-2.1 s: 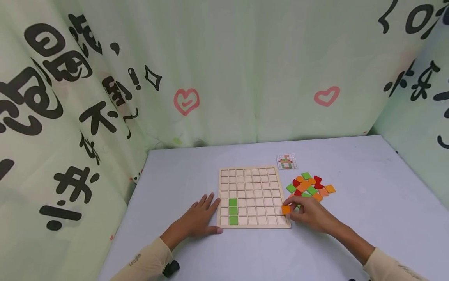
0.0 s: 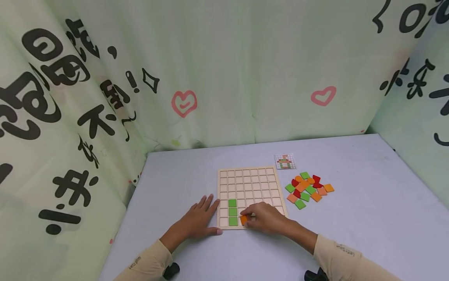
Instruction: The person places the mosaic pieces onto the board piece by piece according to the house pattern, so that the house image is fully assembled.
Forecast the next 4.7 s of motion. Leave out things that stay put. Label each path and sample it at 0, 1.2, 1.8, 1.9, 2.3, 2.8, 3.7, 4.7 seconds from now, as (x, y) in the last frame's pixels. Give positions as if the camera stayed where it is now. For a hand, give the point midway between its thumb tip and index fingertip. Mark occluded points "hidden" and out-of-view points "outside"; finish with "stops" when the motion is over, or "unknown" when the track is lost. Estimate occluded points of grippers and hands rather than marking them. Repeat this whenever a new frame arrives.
right hand: (249, 218) (248, 219) (248, 219) (248, 218) (261, 210) (296, 197) (317, 195) (316, 198)

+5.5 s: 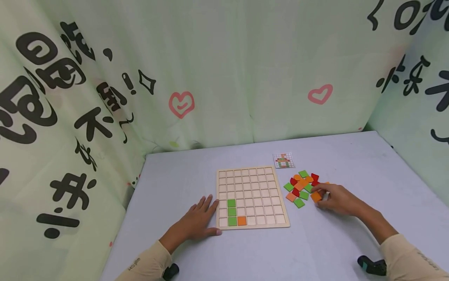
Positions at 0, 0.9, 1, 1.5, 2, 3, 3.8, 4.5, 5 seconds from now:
orange square tile: (316, 197) (311, 196) (309, 197) (298, 198) (287, 202) (268, 208) (255, 215) (251, 219) (251, 219)
right hand: (317, 198) (313, 197) (310, 197) (299, 198) (290, 201) (273, 207) (259, 215) (256, 218) (256, 218)

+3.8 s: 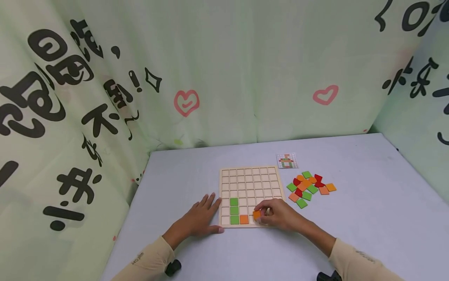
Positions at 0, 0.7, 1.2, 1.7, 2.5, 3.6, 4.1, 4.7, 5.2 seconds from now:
green square tile: (302, 203) (302, 203) (302, 203) (302, 203) (302, 203) (301, 202) (301, 202) (299, 199) (290, 201)
right hand: (261, 215) (258, 218) (259, 218) (258, 216) (300, 200) (304, 202) (303, 203) (301, 200) (295, 200)

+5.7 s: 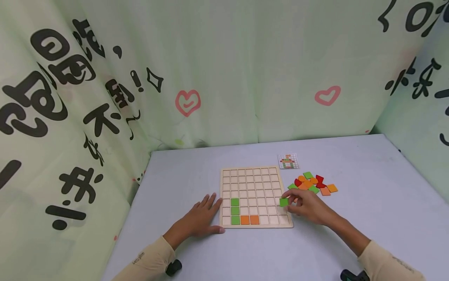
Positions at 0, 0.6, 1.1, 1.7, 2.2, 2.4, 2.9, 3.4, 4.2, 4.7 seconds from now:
green square tile: (284, 202) (274, 206) (267, 210) (263, 215) (264, 218) stops
right hand: (288, 202) (278, 206) (271, 210) (268, 215) (268, 217) (269, 218) (269, 217) (270, 217) (296, 197) (308, 197)

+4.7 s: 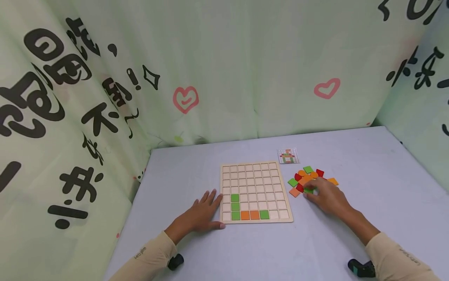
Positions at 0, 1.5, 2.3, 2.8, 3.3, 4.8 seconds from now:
green square tile: (309, 190) (308, 192) (306, 195) (303, 194) (296, 195) (268, 205)
right hand: (308, 191) (308, 192) (307, 197) (304, 194) (298, 196) (272, 204)

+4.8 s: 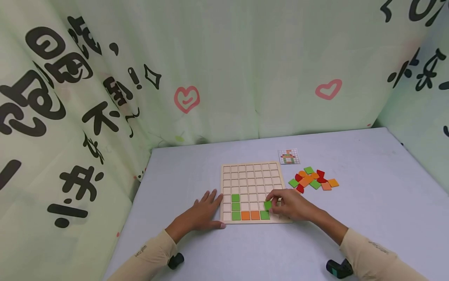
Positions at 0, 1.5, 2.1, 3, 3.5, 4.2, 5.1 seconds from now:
right hand: (273, 205) (268, 204) (268, 204) (285, 189) (296, 180) (296, 181) (291, 178)

